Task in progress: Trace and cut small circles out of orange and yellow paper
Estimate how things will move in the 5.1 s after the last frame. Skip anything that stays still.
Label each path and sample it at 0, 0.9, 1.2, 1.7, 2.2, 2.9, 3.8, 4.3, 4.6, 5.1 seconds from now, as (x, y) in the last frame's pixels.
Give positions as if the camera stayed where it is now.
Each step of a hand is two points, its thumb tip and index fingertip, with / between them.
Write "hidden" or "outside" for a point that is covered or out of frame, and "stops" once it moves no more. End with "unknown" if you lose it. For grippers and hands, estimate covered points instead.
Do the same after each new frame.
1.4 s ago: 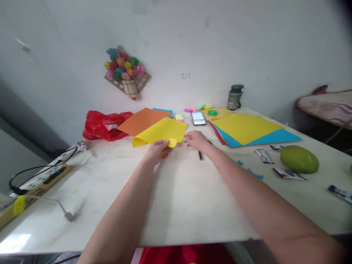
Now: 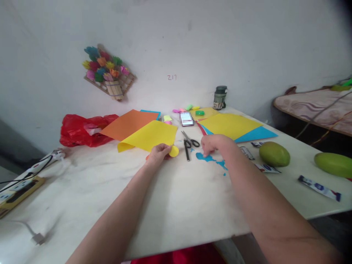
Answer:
blue paper flower cutout: (200, 155) (187, 146) (177, 152) (175, 152) (172, 150) stops
right hand: (206, 158)/(207, 153) (184, 142)/(187, 140) (171, 147)/(175, 146) (169, 146)/(173, 147) (171, 145)/(175, 147) (170, 148)/(175, 148) (171, 148)/(175, 148) (171, 148)/(175, 149) (170, 147)/(174, 148) (173, 142)/(174, 147)

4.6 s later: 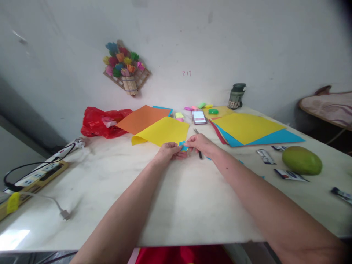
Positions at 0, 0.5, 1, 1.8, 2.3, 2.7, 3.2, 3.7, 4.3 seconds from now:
left hand: (185, 147)/(181, 150) (185, 146)/(180, 149) (185, 147)/(181, 150) (185, 146)/(181, 150) (181, 142)/(182, 148) (183, 147)/(179, 150) (181, 146)/(177, 150) (182, 147)/(176, 154) (178, 151)/(176, 153)

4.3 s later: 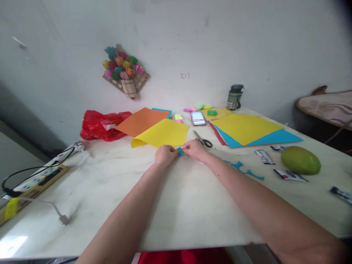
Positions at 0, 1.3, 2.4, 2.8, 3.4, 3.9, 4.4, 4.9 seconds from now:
blue paper flower cutout: (180, 152) (180, 152) (181, 145) stops
black pen: (200, 157) (200, 157) (202, 132) (204, 135) (199, 133) (199, 134) (196, 137) (195, 139)
left hand: (177, 153)/(175, 155) (177, 153)/(175, 155) (180, 145)/(176, 151) (180, 144)/(177, 150) (177, 143)/(174, 148) (177, 143)/(176, 149) (178, 144)/(176, 148) (173, 140)/(175, 146)
right hand: (183, 150)/(184, 153) (200, 145)/(199, 144) (196, 126)/(197, 135) (196, 123)/(194, 136) (191, 129)/(190, 133) (187, 131)/(188, 137) (181, 141)/(183, 143) (181, 144)/(185, 145)

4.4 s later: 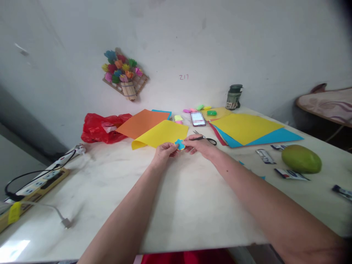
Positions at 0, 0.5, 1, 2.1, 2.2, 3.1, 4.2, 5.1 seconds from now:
small yellow paper circle: (181, 147) (181, 148) hidden (171, 145) (170, 144) (175, 147) (180, 150) (180, 150)
blue paper flower cutout: (180, 144) (180, 145) (179, 149) (170, 142) (169, 141) (174, 143) (179, 147) (178, 148)
left hand: (178, 145)/(176, 149) (173, 141)/(176, 147) (178, 148)/(176, 149) (171, 142)/(167, 146) (170, 142)/(166, 145) (174, 144)/(170, 146) (177, 148)/(175, 148) (178, 148)/(176, 150)
right hand: (181, 142)/(184, 144) (181, 145)/(185, 146) (180, 148)/(183, 149) (183, 142)/(183, 141) (183, 142)/(183, 140) (186, 135)/(187, 135) (182, 143)/(182, 139) (181, 145)/(182, 140)

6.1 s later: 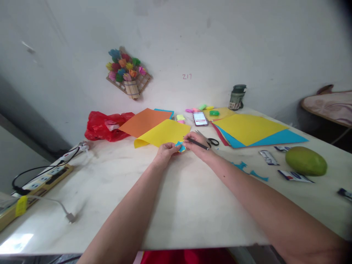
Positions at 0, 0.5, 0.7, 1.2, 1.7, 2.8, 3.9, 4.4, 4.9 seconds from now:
left hand: (181, 146)/(177, 151) (180, 145)/(178, 151) (180, 144)/(180, 148) (177, 141)/(179, 145) (175, 140)/(176, 145) (178, 142)/(176, 144) stops

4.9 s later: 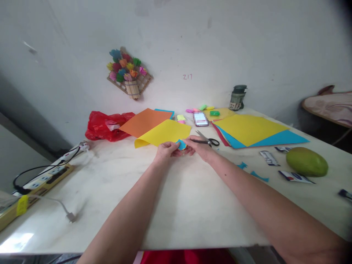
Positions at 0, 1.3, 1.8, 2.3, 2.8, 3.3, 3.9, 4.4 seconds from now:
blue paper flower cutout: (181, 144) (181, 146) (182, 146) (182, 146) (182, 146) (184, 151) (188, 154) (188, 153)
black pen: (199, 142) (198, 143) (199, 142) (199, 143) (199, 142) (209, 135) (202, 139) (205, 139)
left hand: (180, 143)/(178, 149) (180, 145)/(178, 150) (180, 145)/(178, 150) (181, 145)/(178, 150) (182, 145)/(179, 149) (187, 148)/(181, 150) (189, 153)/(187, 151) (187, 152)/(185, 152)
right hand: (183, 140)/(184, 144) (183, 145)/(185, 148) (182, 142)/(185, 148) (183, 144)/(185, 147) (185, 141)/(186, 144) (197, 128)/(194, 133) (193, 133)/(192, 136) (194, 137)/(192, 142)

